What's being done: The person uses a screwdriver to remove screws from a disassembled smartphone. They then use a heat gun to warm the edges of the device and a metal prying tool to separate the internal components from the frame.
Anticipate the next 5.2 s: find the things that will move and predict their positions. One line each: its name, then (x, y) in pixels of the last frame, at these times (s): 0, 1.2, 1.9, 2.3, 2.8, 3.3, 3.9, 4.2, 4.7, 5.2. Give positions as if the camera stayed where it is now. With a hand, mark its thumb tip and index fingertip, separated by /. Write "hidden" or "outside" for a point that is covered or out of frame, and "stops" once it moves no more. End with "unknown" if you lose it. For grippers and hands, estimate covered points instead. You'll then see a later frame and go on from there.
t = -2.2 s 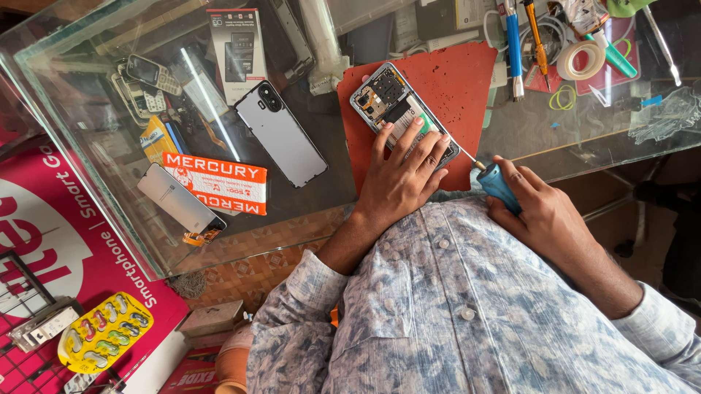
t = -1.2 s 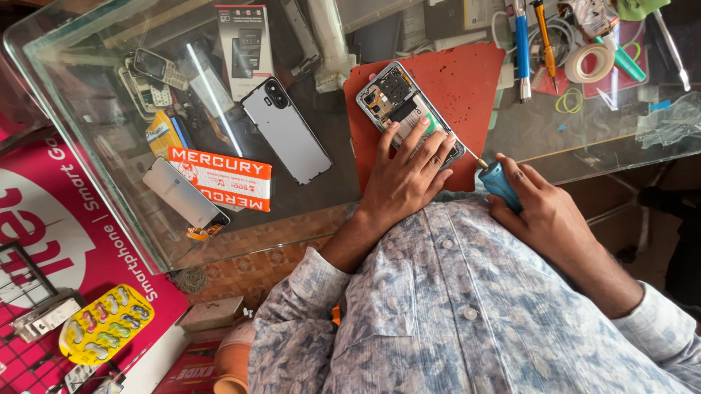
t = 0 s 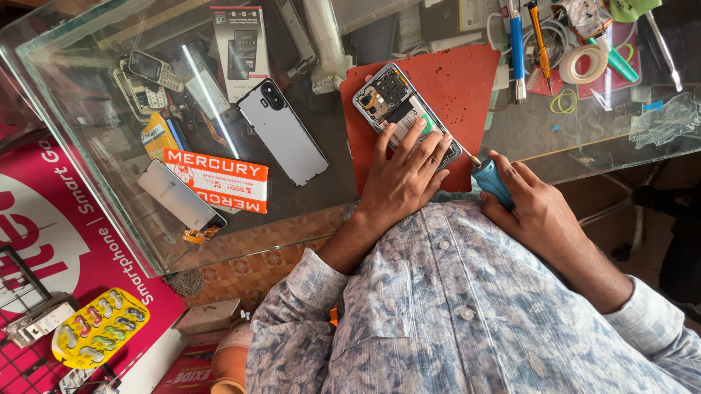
blue electric tool with metal rod: (491, 182) (487, 174) (497, 177) (482, 166) (476, 167) (474, 165) (472, 164) (475, 155) stops
left hand: (449, 173)/(447, 136) (447, 171)/(446, 134) (448, 169)/(436, 134) (447, 170)/(429, 136) (445, 168)/(427, 133) (444, 166)/(426, 130) stops
right hand: (482, 201)/(493, 150) (480, 196)/(488, 143) (491, 198)/(496, 147) (479, 185)/(483, 134) (471, 187)/(478, 140) (470, 185)/(478, 137) (471, 184)/(472, 133) (473, 177)/(473, 126) stops

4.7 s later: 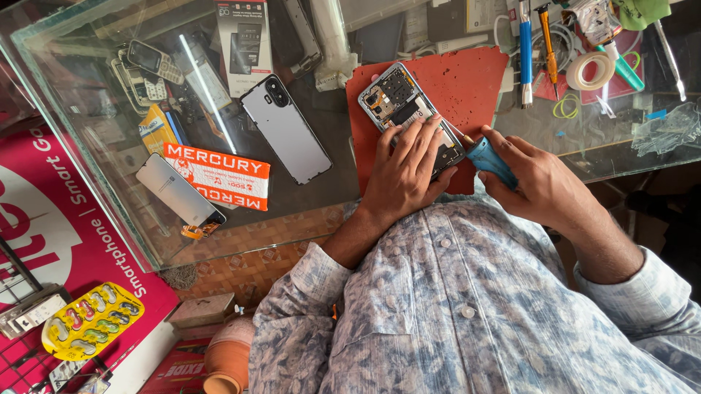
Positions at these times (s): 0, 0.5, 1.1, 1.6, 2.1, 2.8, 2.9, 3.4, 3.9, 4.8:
blue electric tool with metal rod: (487, 158) (485, 158) (485, 158) (484, 158) (484, 157) (483, 158) (481, 158) (486, 158) (477, 181) (463, 185)
disassembled smartphone with exposed internals: (412, 118) (411, 119) (411, 119) (410, 119) (410, 119) (409, 118) (410, 117) (405, 123) (396, 97) (396, 97)
left hand: (452, 166)/(435, 128) (452, 167)/(434, 128) (452, 167)/(438, 138) (451, 168)/(438, 135) (452, 166)/(438, 136) (449, 165)/(436, 132) (448, 165)/(435, 133) (442, 159)/(426, 124) (411, 150)/(416, 134) (405, 138)/(433, 117)
right hand: (485, 181)/(484, 127) (480, 179)/(482, 128) (481, 178)/(484, 127) (480, 177)/(482, 126) (480, 177)/(482, 128) (476, 177)/(480, 128) (477, 176)/(481, 127) (480, 177)/(476, 133) (471, 198)/(447, 165) (450, 193)/(448, 174)

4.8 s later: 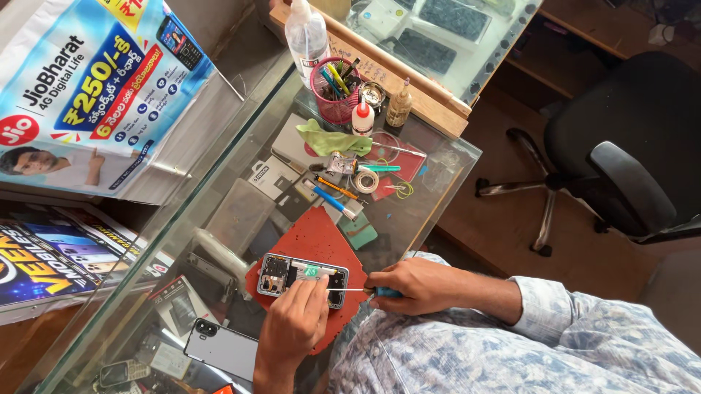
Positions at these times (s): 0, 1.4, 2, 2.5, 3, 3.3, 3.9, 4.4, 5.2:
blue electric tool with metal rod: (384, 291) (380, 277) (356, 264) (355, 262) (352, 262) (352, 262) (350, 260) (349, 259) (374, 215)
left hand: (323, 299)/(324, 277) (240, 331)/(237, 328) (328, 282)/(314, 269) (328, 278)/(314, 262) (328, 277)/(313, 260) (328, 276)/(315, 259) (329, 277)/(313, 259) (330, 277)/(313, 259) (350, 274)/(329, 256)
right hand: (376, 306)/(372, 292) (374, 292)/(363, 272) (364, 278)/(344, 250) (364, 274)/(343, 247) (361, 273)/(340, 246) (362, 274)/(341, 246) (360, 271)/(339, 244) (357, 271)/(338, 244) (376, 224)/(368, 206)

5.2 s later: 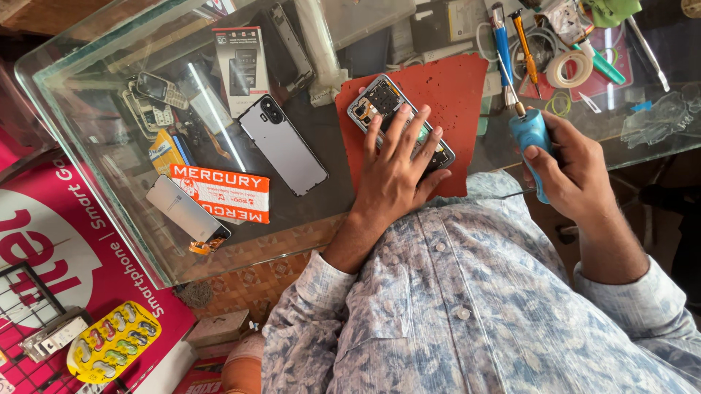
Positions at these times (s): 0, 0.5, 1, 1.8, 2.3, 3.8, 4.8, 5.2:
blue electric tool with metal rod: (530, 136) (508, 144) (466, 151) (504, 126) (455, 169) (448, 159) stops
disassembled smartphone with exposed internals: (401, 126) (394, 124) (404, 129) (407, 121) (405, 123) (411, 115) stops
left hand: (447, 171)/(436, 133) (438, 185)/(445, 175) (445, 184)/(370, 120) (424, 176)/(397, 77) (394, 142)/(367, 113) (390, 151)/(388, 127) stops
right hand: (527, 148)/(527, 119) (505, 157)/(505, 124) (468, 164)/(465, 142) (475, 149)/(499, 114) (459, 189)/(455, 139) (450, 179)/(447, 131) stops

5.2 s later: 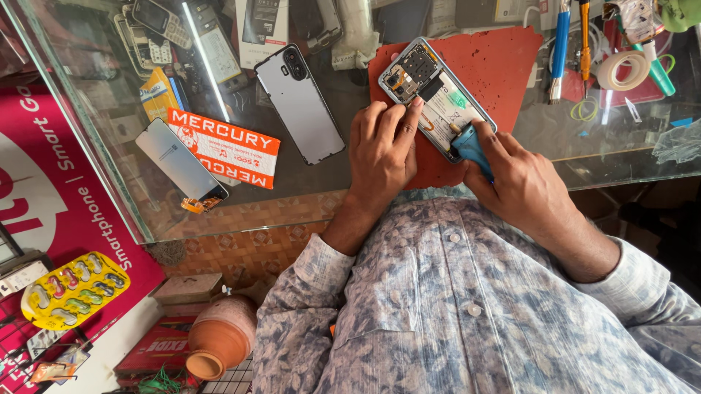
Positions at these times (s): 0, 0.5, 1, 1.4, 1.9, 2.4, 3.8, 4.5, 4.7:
blue electric tool with metal rod: (470, 147) (469, 146) (470, 146) (474, 145) (472, 146) (472, 145) (471, 146) (478, 205) (478, 209)
disassembled smartphone with exposed internals: (437, 100) (431, 100) (429, 103) (429, 105) (428, 105) (428, 106) (425, 107) (438, 108) (438, 108)
left hand: (410, 130)/(417, 98) (414, 132)/(418, 95) (415, 131)/(420, 96) (426, 131)/(419, 97) (426, 130)/(418, 98) (426, 130)/(421, 96) (421, 130)/(422, 95) (398, 180)/(400, 165) (388, 190)/(397, 175)
right hand: (464, 171)/(478, 121) (466, 168)/(480, 118) (467, 169)/(479, 119) (470, 167)/(481, 110) (467, 169)/(478, 116) (470, 168)/(480, 114) (469, 167)/(480, 116) (488, 225)/(465, 177) (494, 229)/(463, 185)

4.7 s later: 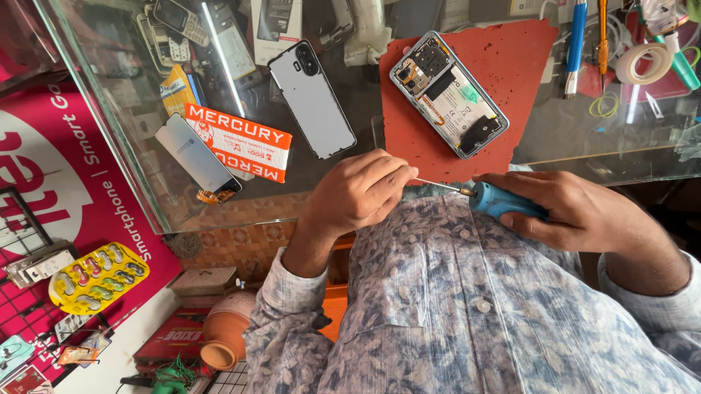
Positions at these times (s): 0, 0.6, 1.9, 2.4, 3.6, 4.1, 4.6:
blue electric tool with metal rod: (496, 201) (485, 207) (500, 187) (560, 144) (503, 123) (515, 173) (508, 167)
disassembled smartphone with exposed internals: (449, 95) (449, 95) (449, 95) (435, 105) (423, 86) (432, 87) (440, 89)
red work mat: (462, 100) (462, 100) (462, 100) (462, 100) (446, 95) (458, 97) (458, 97)
left hand: (402, 183)/(411, 168) (393, 172)/(385, 179) (294, 114)/(296, 130) (420, 141)/(488, 93) (439, 147)/(410, 108) (466, 161)/(460, 109) (468, 158)/(465, 103)
right hand: (513, 221)/(481, 177) (493, 233)/(481, 181) (506, 208)/(502, 166) (554, 158)/(554, 124) (498, 137)/(495, 108) (506, 193)/(526, 145) (498, 185)/(521, 136)

